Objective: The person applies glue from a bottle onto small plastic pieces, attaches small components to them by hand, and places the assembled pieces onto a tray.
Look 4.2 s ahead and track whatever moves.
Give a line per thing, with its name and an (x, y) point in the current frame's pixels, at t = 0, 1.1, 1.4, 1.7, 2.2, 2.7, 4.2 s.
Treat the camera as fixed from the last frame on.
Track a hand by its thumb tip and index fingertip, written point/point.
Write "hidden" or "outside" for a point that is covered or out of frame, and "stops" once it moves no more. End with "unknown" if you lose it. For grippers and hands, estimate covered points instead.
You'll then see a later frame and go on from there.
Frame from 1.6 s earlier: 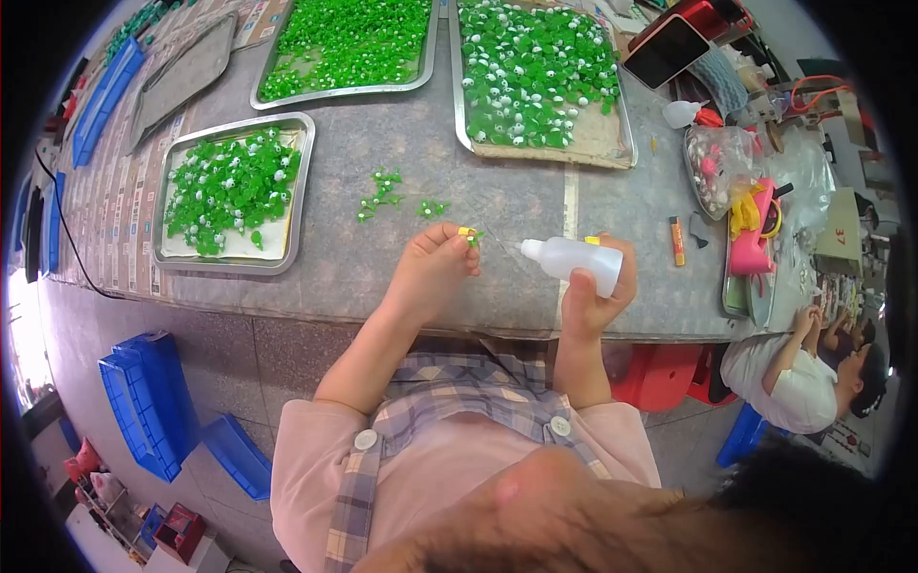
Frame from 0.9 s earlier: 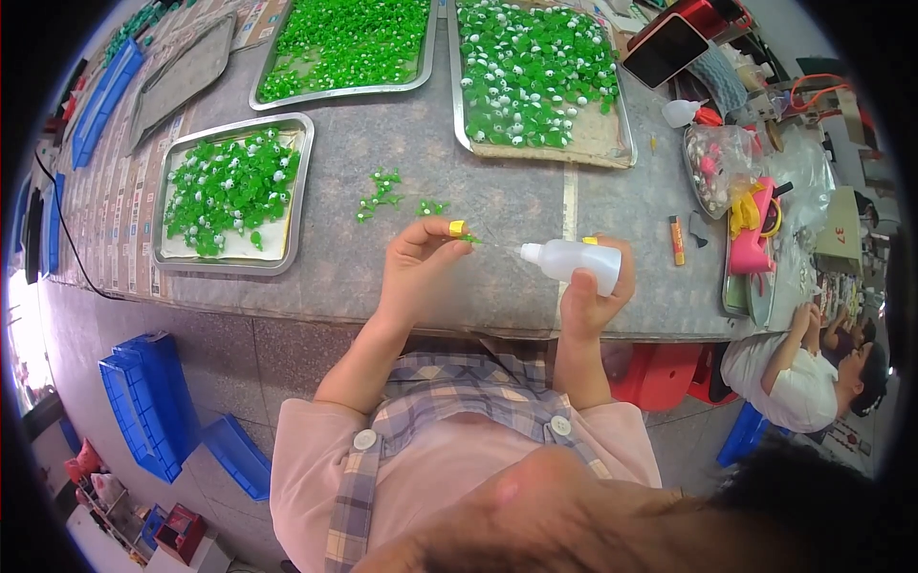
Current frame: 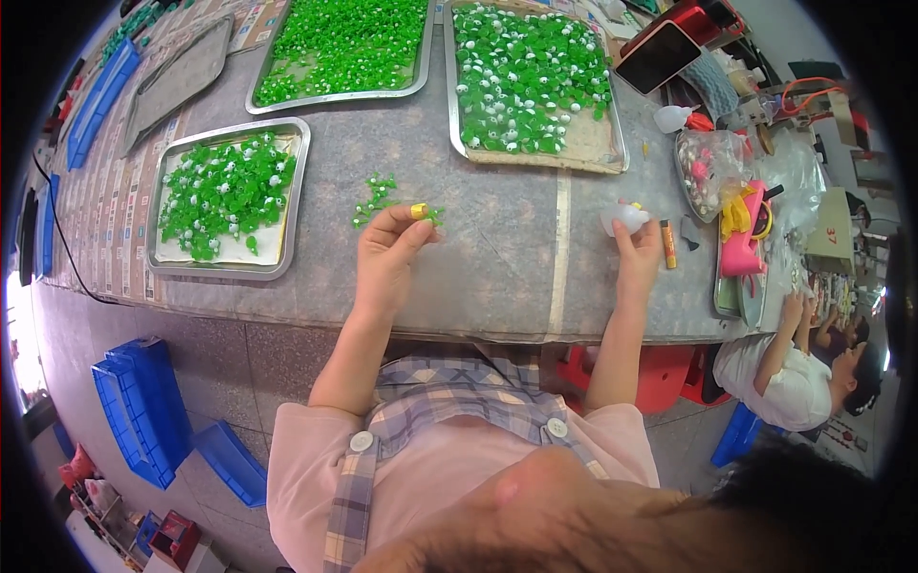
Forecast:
small green plastic toy body: (432, 218) (464, 237) (475, 245) (482, 251) (480, 254) (485, 262) hidden
green and white toy head: hidden (477, 240) (502, 246) (498, 252) (491, 256) (496, 264) hidden
small green plastic toy body: (434, 213) (434, 213) (434, 213) (434, 213) (434, 213) (434, 213) (439, 232)
left hand: (424, 224)/(423, 211) (448, 235)/(453, 229) (461, 245)/(466, 236) (471, 252)/(472, 243) (472, 264)/(469, 255) (479, 270)/(476, 260) (412, 242)/(411, 226)
right hand: (620, 219)/(635, 203) (486, 246)/(480, 228) (507, 253)/(505, 235) (505, 257)/(504, 237) (499, 263)/(499, 247) (506, 266)/(499, 248) (455, 235)/(459, 226)

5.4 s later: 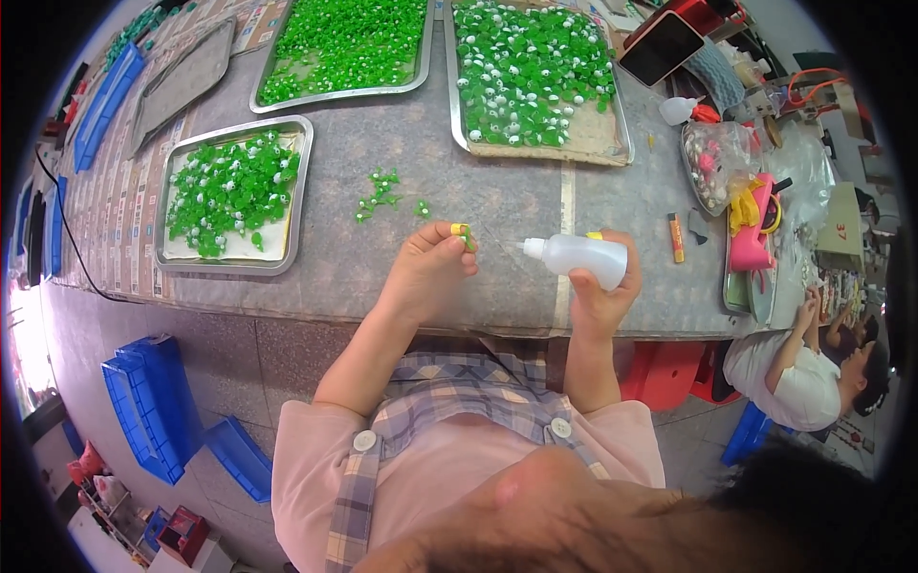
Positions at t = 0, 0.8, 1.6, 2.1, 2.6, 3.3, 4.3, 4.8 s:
translucent white glue bottle: (581, 258) (559, 258) (570, 259) (573, 256) (635, 208) stops
small green plastic toy body: (469, 242) (467, 242) (467, 238) (466, 238) (448, 224) (439, 224) (476, 232) (478, 240)
green and white toy head: hidden hidden hidden hidden hidden (508, 141) (500, 238) (490, 240)
left hand: (458, 239)/(460, 235) (459, 238)/(461, 240) (458, 241)/(456, 230) (457, 240)/(456, 227) (442, 228)/(441, 217) (436, 228)/(435, 216) (465, 230)/(468, 223) (472, 246)/(470, 237)
right hand: (570, 270)/(595, 242) (550, 265)/(579, 241) (574, 263)/(592, 244) (574, 261)/(589, 243) (632, 207)/(646, 192) (512, 152)/(520, 138) (504, 246)/(508, 225) (501, 245)/(501, 228)

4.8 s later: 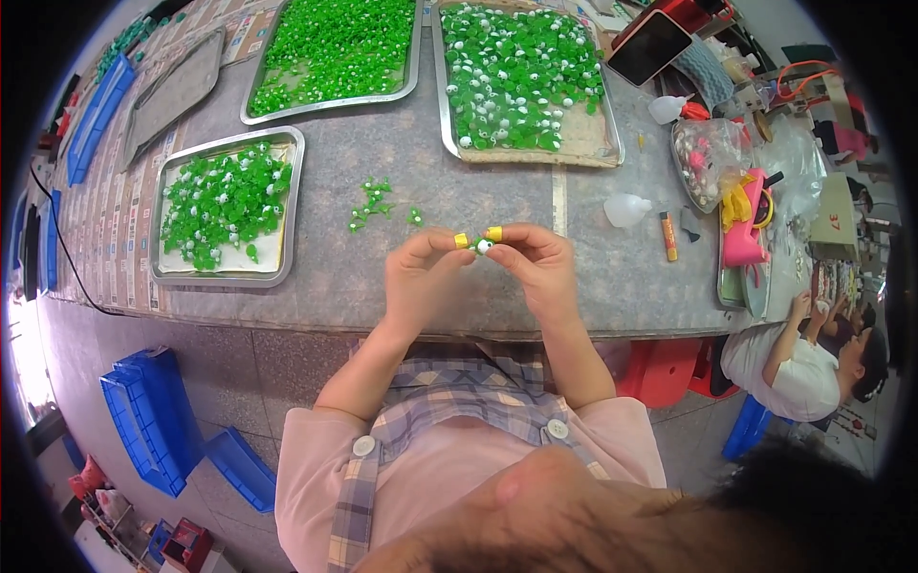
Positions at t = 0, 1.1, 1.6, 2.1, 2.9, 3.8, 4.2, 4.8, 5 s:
translucent white glue bottle: (625, 211) (625, 211) (625, 211) (625, 211) (625, 211) (587, 237) (569, 261) (547, 257) (557, 256)
small green plastic toy body: (416, 219) (416, 219) (416, 219) (412, 220) (476, 254) (457, 243) stops
left hand: (466, 252)/(464, 244) (477, 259)/(472, 254) (471, 265)/(464, 258) (262, 213)/(240, 206) (468, 263)/(465, 249) (445, 240)/(450, 233) (448, 241)/(453, 236) stops
right hand: (494, 251)/(494, 234) (502, 256)/(493, 241) (493, 255)/(483, 243) (427, 220)/(429, 210) (485, 254)/(481, 248) (586, 243)/(596, 222) (563, 274)/(588, 245) (535, 267)/(568, 239) (548, 266)/(578, 238)

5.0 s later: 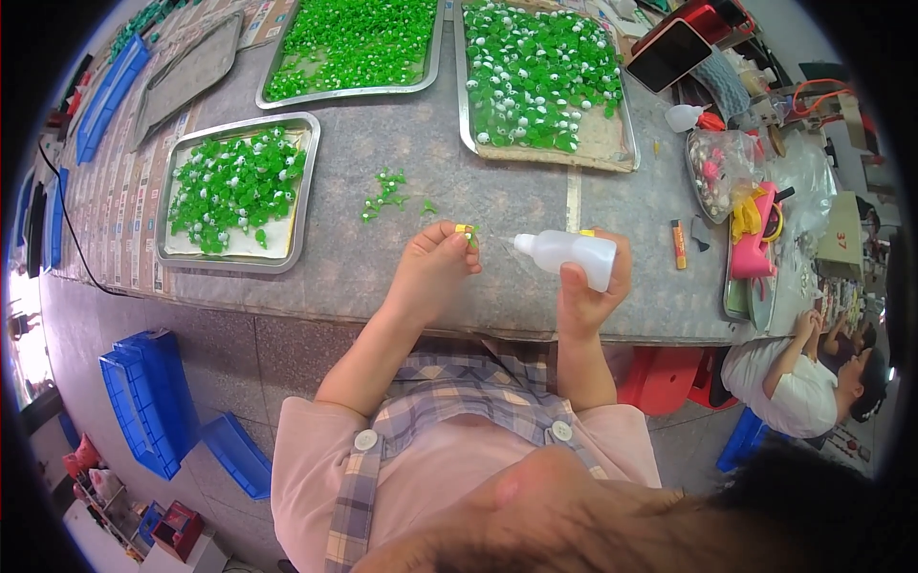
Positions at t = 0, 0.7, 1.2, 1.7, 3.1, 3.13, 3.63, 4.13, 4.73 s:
translucent white glue bottle: (571, 256) (569, 257) (589, 241) (631, 220) (637, 226) stops
small green plastic toy body: (472, 238) (465, 232) (465, 233) (459, 224) (453, 225) (451, 225) (446, 225) (477, 239) (476, 242)
green and white toy head: hidden hidden hidden hidden hidden hidden (528, 136) (488, 243) (491, 251)
left hand: (461, 233)/(468, 237) (459, 236)/(459, 224) (455, 234)/(456, 223) (450, 227)/(451, 215) (443, 224)/(448, 215) (442, 223)/(447, 214) (438, 226)/(443, 217) (466, 237)/(470, 230) (461, 234)/(469, 229)
right hand: (562, 266)/(592, 240) (571, 265)/(588, 241) (583, 247)/(600, 225) (625, 219)/(644, 202) (512, 129)/(513, 125) (516, 129)/(515, 126) (531, 146)/(531, 137) (498, 241)/(494, 232) (494, 249)/(495, 237)

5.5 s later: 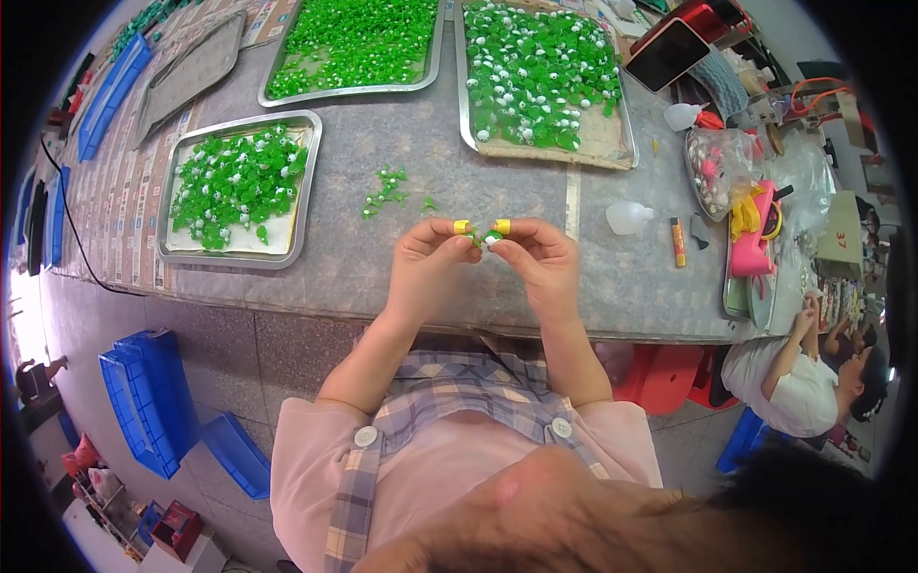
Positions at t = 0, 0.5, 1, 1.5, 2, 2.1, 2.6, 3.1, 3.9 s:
translucent white glue bottle: (627, 218) (627, 218) (627, 218) (627, 218) (627, 218) (627, 218) (627, 218) (625, 218) (522, 251)
small green plastic toy body: (475, 238) (477, 244) (484, 251) (488, 252) (477, 257) (467, 254) hidden hidden hidden
green and white toy head: (492, 239) (487, 246) (493, 252) (497, 253) (487, 258) (478, 252) hidden hidden hidden
small green plastic toy body: (429, 203) (429, 203) (429, 203) (429, 203) (429, 203) (429, 203) (429, 203) (428, 200) (483, 243)
left hand: (463, 237)/(464, 230) (471, 251)/(469, 242) (473, 254)/(474, 250) (483, 259)/(478, 250) (469, 263)/(463, 255) (459, 260)/(453, 252) (337, 181)/(329, 173) (428, 206)/(424, 196) (482, 239)/(479, 231)
right hand: (499, 246)/(501, 228) (494, 251)/(494, 234) (504, 256)/(497, 239) (506, 256)/(497, 241) (494, 257)/(487, 242) (488, 253)/(479, 234) (635, 232)/(637, 218) (628, 218)/(649, 203) (518, 264)/(510, 237)

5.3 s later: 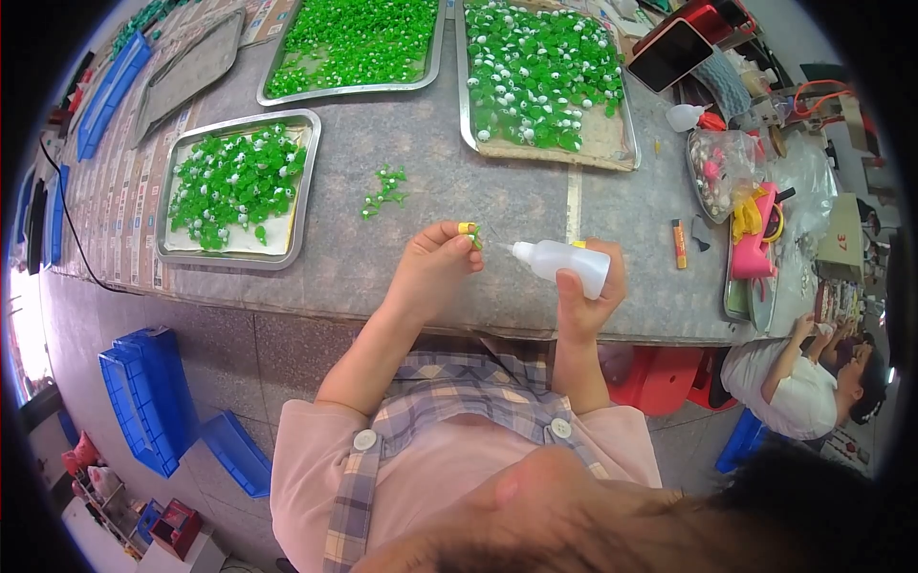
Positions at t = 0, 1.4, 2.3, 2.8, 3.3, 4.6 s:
translucent white glue bottle: (565, 265) (565, 262) (634, 213) stops
small green plastic toy body: (475, 239) hidden (455, 220) (454, 222) (483, 238) (483, 247)
green and white toy head: hidden hidden hidden (532, 163) (497, 245) (493, 246)
right hand: (559, 270)/(581, 256) (567, 266)/(578, 252) (616, 180)/(631, 169) (534, 168)/(538, 153) (503, 248)/(501, 230) (502, 253)/(503, 239)

